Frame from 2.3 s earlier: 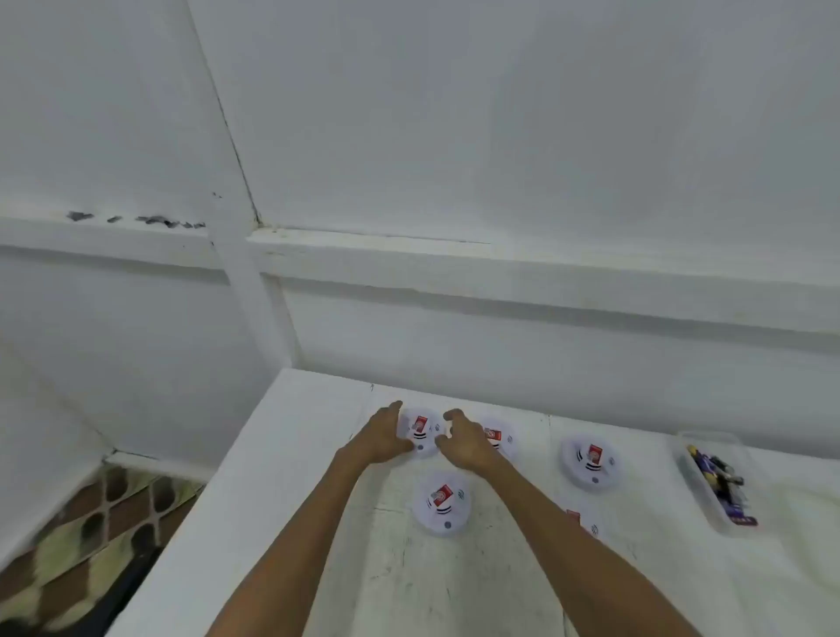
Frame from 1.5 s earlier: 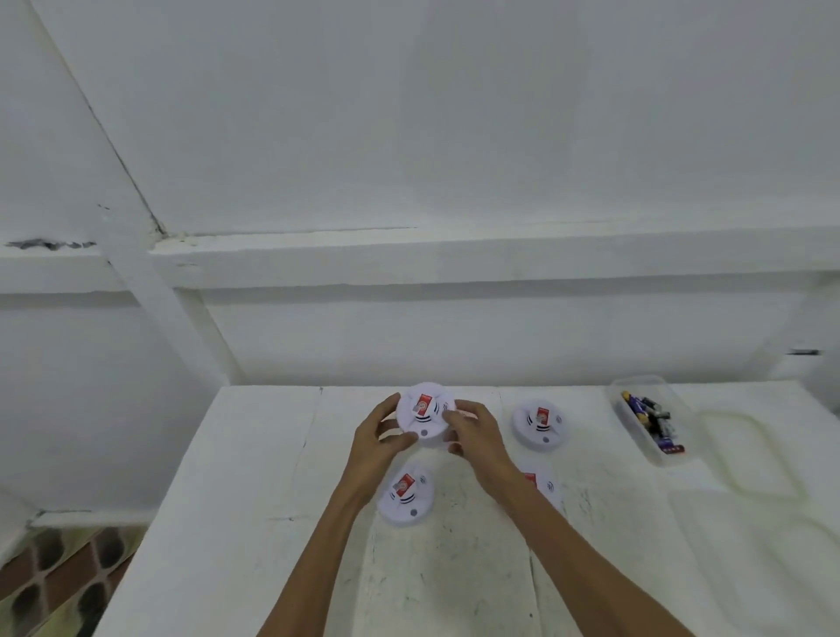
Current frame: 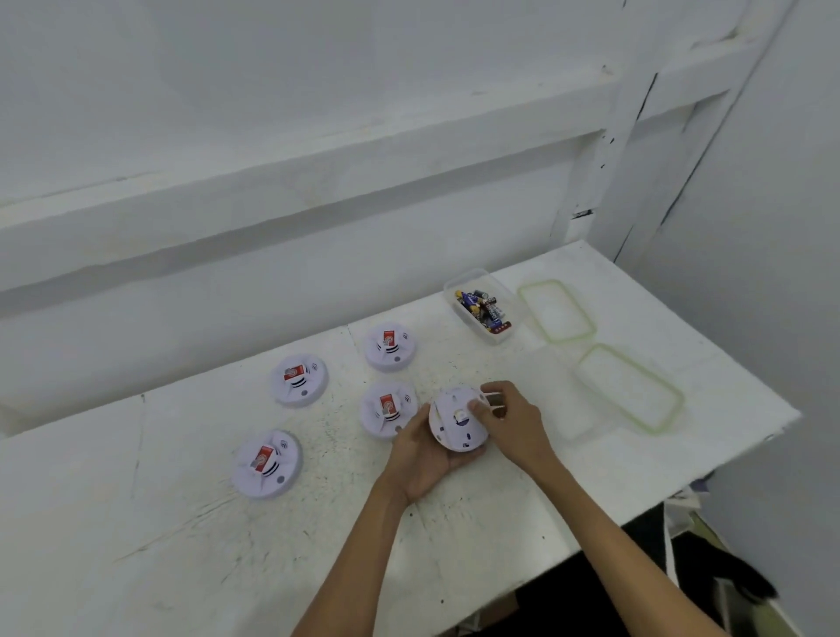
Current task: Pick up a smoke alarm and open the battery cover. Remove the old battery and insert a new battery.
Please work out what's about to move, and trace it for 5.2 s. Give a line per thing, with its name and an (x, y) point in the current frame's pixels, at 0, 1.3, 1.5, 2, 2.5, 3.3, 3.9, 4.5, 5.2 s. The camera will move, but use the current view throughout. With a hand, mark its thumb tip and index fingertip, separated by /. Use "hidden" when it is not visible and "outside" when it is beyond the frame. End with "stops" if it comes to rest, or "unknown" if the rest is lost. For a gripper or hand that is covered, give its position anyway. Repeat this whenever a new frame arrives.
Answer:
white round smoke alarm: (459, 418) (444, 415) (443, 414) (442, 417) (441, 411) (456, 410) (451, 416) (451, 415) (463, 414)
white battery cover plate: (459, 416) (447, 412) (445, 412) (451, 404) (495, 412) hidden hidden hidden hidden
blue and yellow battery: hidden hidden hidden hidden (452, 423) (475, 408) (463, 412) (464, 409) (530, 371)
blue and yellow battery: hidden hidden hidden hidden (449, 415) (467, 407) (456, 416) (463, 411) (470, 406)
left hand: (431, 408)/(459, 412) (417, 400)/(453, 401) (415, 399)/(452, 399) (411, 401)/(449, 402) (447, 415)/(445, 396) (464, 414)/(444, 389) (445, 406)/(443, 387) (444, 402)/(443, 385) (458, 402)/(452, 382)
right hand: (472, 403)/(482, 389) (435, 431)/(460, 392) (434, 433)/(455, 393) (447, 422)/(461, 380) (499, 422)/(503, 401) (478, 405)/(486, 387) (468, 393)/(470, 393) (460, 397)/(472, 387) (533, 363)/(531, 362)

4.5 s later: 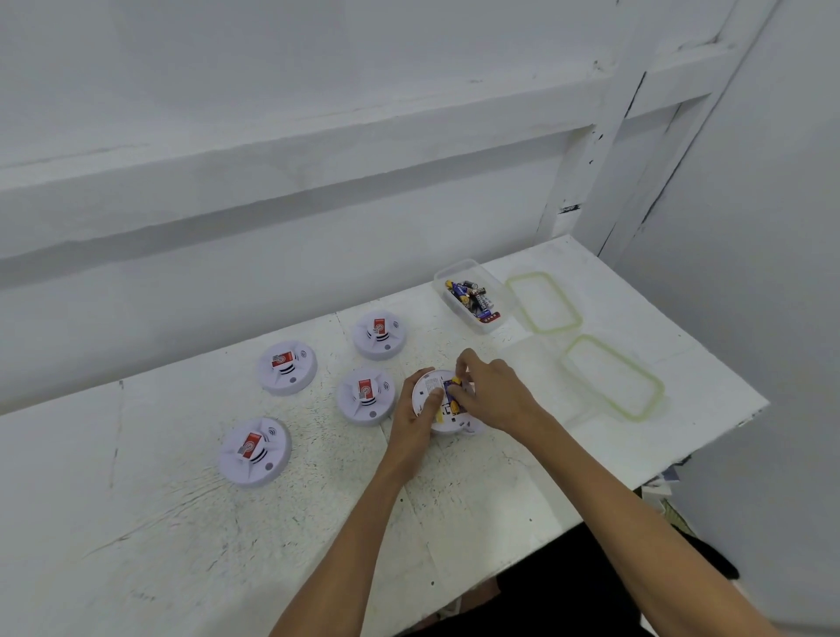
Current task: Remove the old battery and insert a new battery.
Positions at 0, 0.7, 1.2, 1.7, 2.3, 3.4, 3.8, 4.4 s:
blue and yellow battery: (455, 394) (521, 358) (524, 379) hidden hidden (505, 368) stops
right hand: (451, 383)/(463, 373) (523, 349)/(522, 349) (526, 363)/(525, 377) (496, 360)/(501, 353) (470, 407)/(470, 398) (469, 408)/(461, 405) (467, 409)/(460, 405) (467, 399)/(463, 397)

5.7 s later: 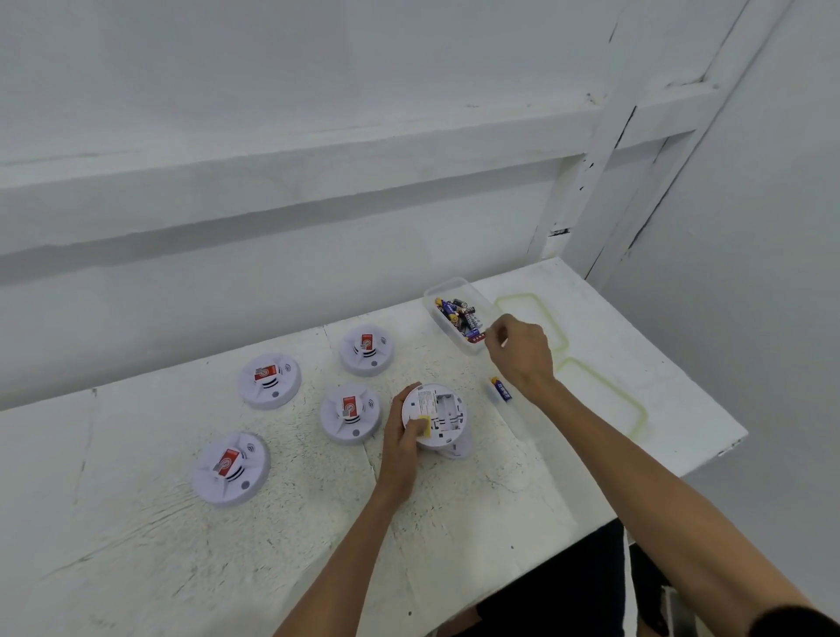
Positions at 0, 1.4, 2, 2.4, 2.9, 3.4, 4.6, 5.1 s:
black battery: (487, 334) (447, 373) (444, 403) (452, 405) stops
black battery: hidden hidden hidden hidden hidden (471, 305) (444, 402) (442, 404)
right hand: (495, 332)/(495, 340) (442, 378)/(446, 371) (446, 401)/(453, 400) (471, 352)/(466, 353) (475, 327)/(459, 334) (473, 300)/(468, 301) (436, 413)/(447, 385) (431, 419)/(453, 390)

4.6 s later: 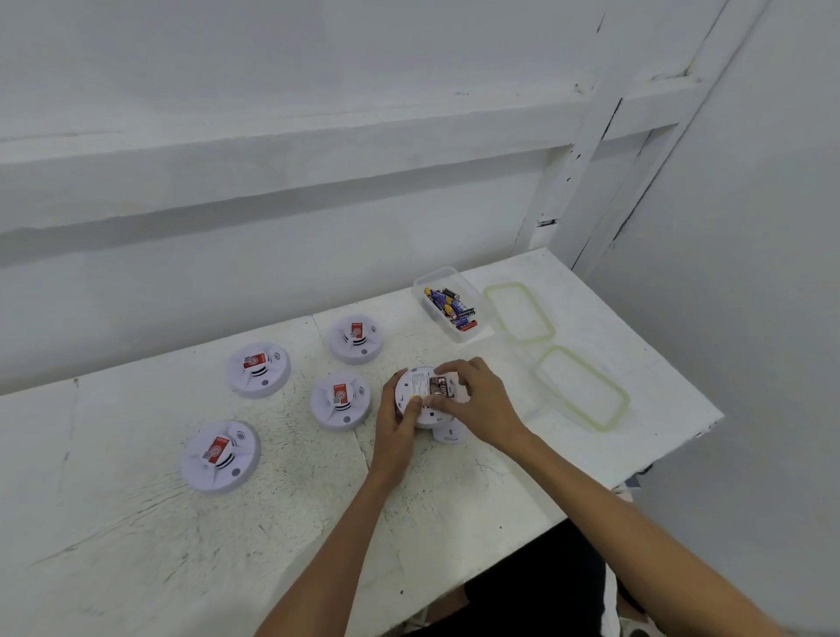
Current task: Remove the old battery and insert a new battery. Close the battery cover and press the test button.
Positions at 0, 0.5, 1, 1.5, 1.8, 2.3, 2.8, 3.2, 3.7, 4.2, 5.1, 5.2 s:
white round smoke alarm: (427, 397) (425, 397) (419, 395) (412, 396) (409, 392) (413, 395) stops
white battery cover plate: (449, 431) (449, 431) (449, 431) (447, 414) (457, 409) (434, 392) (413, 394) stops
black battery: (442, 389) (442, 390) (436, 391) (426, 401) (424, 397) hidden hidden hidden hidden hidden hidden hidden
black battery: (434, 389) (433, 390) (427, 391) (420, 397) (415, 393) hidden hidden hidden hidden hidden hidden hidden
left hand: (414, 397)/(407, 372) (412, 397)/(405, 371) (409, 396)/(396, 371) (406, 398)/(397, 385) (398, 396)/(387, 378) (390, 390)/(395, 377) (392, 388)/(403, 375) (399, 386)/(400, 373) (400, 389)/(402, 372) (409, 392)/(403, 377) (406, 388)/(408, 388) (404, 387)/(409, 388)
right hand: (427, 399)/(437, 372) (422, 405)/(443, 377) (458, 370)/(443, 381) (430, 429)/(461, 402) (439, 412)/(470, 406) (417, 404)/(448, 374) (404, 413)/(420, 373) (415, 412)/(426, 371) (408, 413)/(424, 372) (413, 413)/(419, 373) (419, 427)/(439, 385) (417, 426)/(439, 383)

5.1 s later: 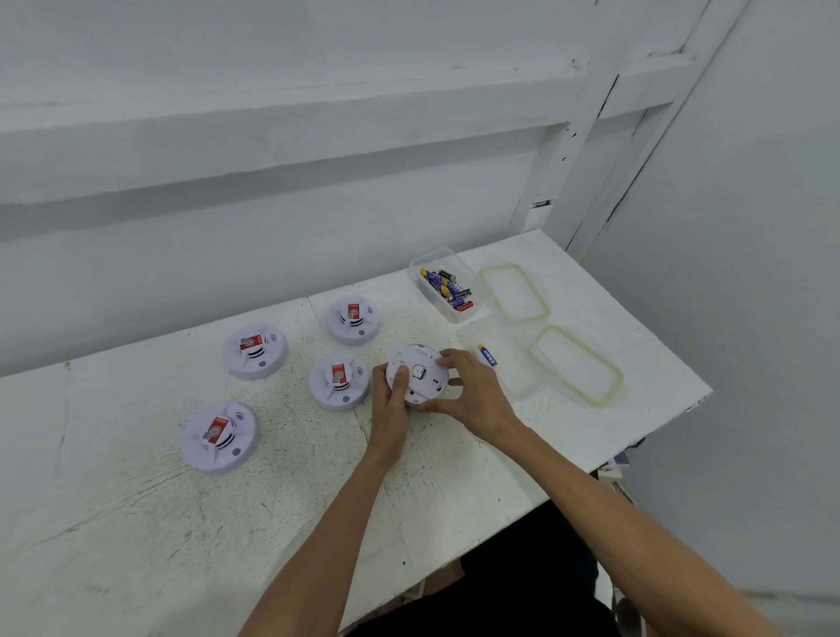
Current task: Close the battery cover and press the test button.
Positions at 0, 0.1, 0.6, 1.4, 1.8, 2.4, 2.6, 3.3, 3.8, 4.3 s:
white round smoke alarm: (417, 376) (416, 374) (426, 364) (435, 384) (422, 364) (429, 369) stops
left hand: (405, 367)/(406, 367) (403, 366)/(408, 367) (407, 378)/(411, 358) (414, 371)/(411, 364) (426, 382)/(402, 352) (433, 389)/(406, 350) (433, 390)/(406, 351) (435, 389)/(406, 352) (415, 376)/(408, 354) (412, 377)/(408, 355)
right hand: (418, 404)/(437, 363) (416, 403)/(437, 361) (431, 370)/(436, 351) (442, 356)/(435, 359) (439, 356)/(438, 352) (448, 363)/(435, 365) stops

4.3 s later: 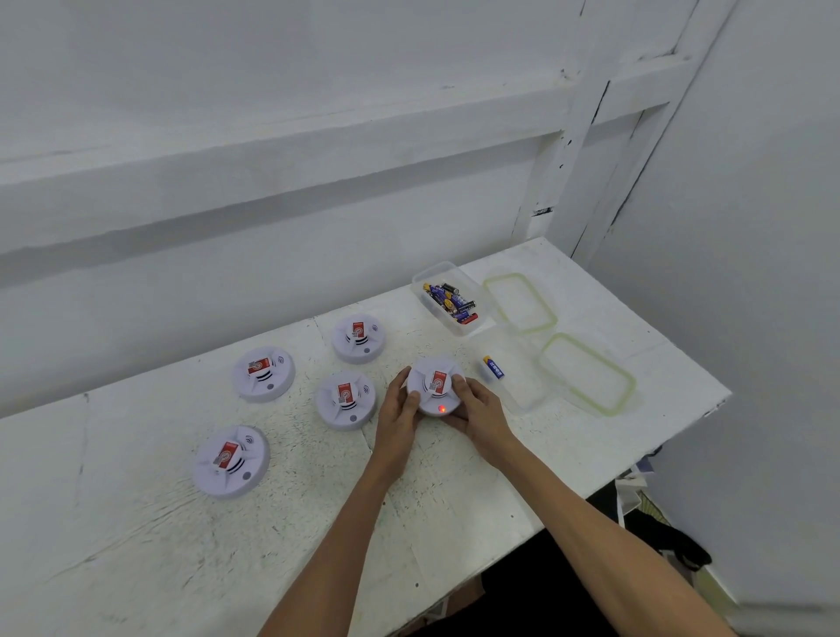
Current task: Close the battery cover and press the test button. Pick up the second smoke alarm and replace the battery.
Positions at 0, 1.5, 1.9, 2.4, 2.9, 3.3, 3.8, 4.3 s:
white round smoke alarm: (436, 386) (437, 386) (437, 386) (437, 386) (420, 382) (316, 358) (172, 398) (155, 412)
left hand: (418, 393)/(413, 371) (418, 393)/(414, 370) (418, 391)/(415, 368) (418, 391)/(415, 368) (403, 388)/(401, 366) (328, 383)/(300, 346) (195, 426)/(155, 401) (184, 433)/(151, 426)
right hand: (454, 379)/(443, 382) (455, 378)/(444, 379) (454, 379)/(444, 379) (455, 378)/(444, 379) (440, 371)/(429, 376) (340, 340)/(342, 345) (230, 391)/(214, 399) (213, 413)/(199, 393)

